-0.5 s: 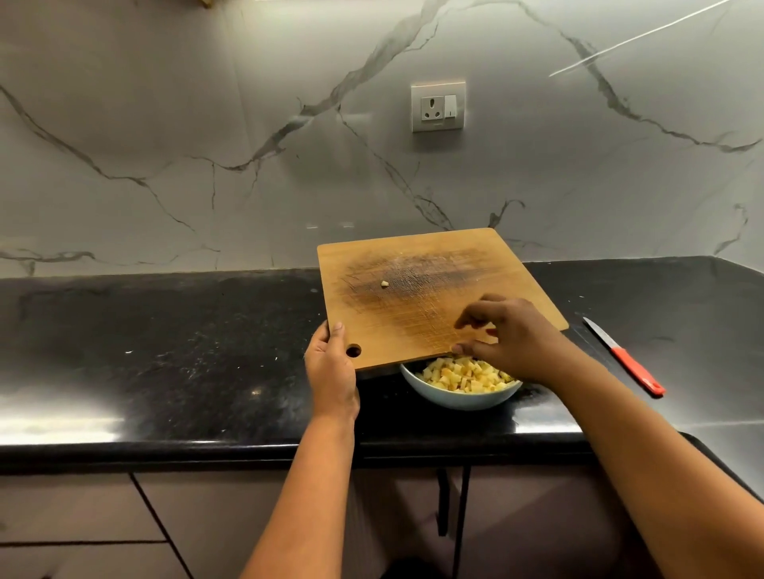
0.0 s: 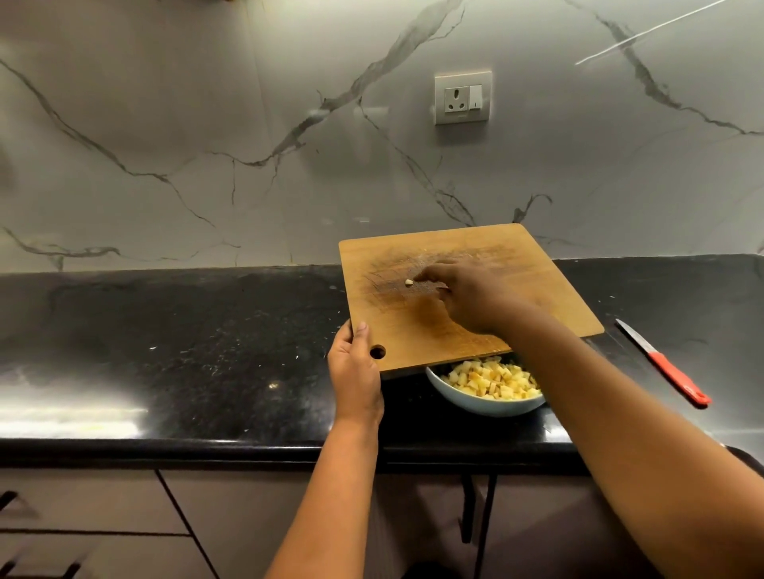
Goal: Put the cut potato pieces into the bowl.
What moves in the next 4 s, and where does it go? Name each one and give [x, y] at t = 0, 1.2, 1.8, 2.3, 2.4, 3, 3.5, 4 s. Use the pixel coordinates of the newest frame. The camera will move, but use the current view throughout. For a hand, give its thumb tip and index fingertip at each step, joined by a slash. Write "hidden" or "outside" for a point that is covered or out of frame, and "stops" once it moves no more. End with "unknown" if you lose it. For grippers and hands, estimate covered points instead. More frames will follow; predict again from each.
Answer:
wooden cutting board: [460, 294] [455, 298] [449, 276] [441, 301] [438, 302] [444, 309] stops
light blue bowl: [489, 389] [489, 389] [489, 389] [489, 389] [489, 389] [489, 389] [489, 389] [476, 363]
pile of diced potato: [492, 380] [492, 380] [492, 380] [492, 380] [492, 380] [492, 380] [492, 380] [474, 379]
left hand: [362, 324]/[374, 313] [363, 324]/[375, 315] [360, 286]/[357, 279] [360, 301]/[357, 309] [361, 303]/[352, 314] [367, 312]/[348, 319] [383, 299]/[368, 300] [436, 334]/[440, 326]
right hand: [438, 291]/[413, 277] [540, 311]/[542, 291] [552, 292]/[544, 296] [529, 308]/[530, 324] [527, 310]/[530, 326] [531, 318]/[538, 335] [538, 314]/[537, 310] [486, 393]/[470, 397]

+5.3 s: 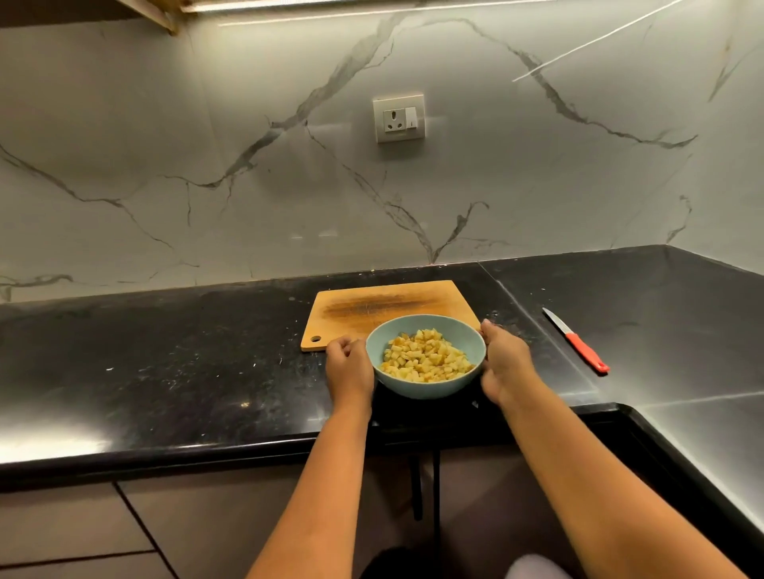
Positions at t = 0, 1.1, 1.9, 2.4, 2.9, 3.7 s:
wooden cutting board: [388, 313] [388, 313] [388, 313] [397, 309] [399, 316] [411, 351]
light blue bowl: [426, 356] [504, 276] [512, 274] stops
pile of diced potato: [425, 358] [501, 275] [511, 274] stops
left hand: [367, 338]/[361, 336] [476, 267]/[462, 263] [490, 273]/[473, 272] [366, 301]/[334, 295] [336, 331]/[310, 331] [396, 345]/[356, 314]
right hand: [479, 326]/[465, 330] [540, 273]/[538, 268] [546, 264]/[531, 268] [457, 311]/[470, 310] [466, 319]/[482, 308] [476, 338]/[503, 311]

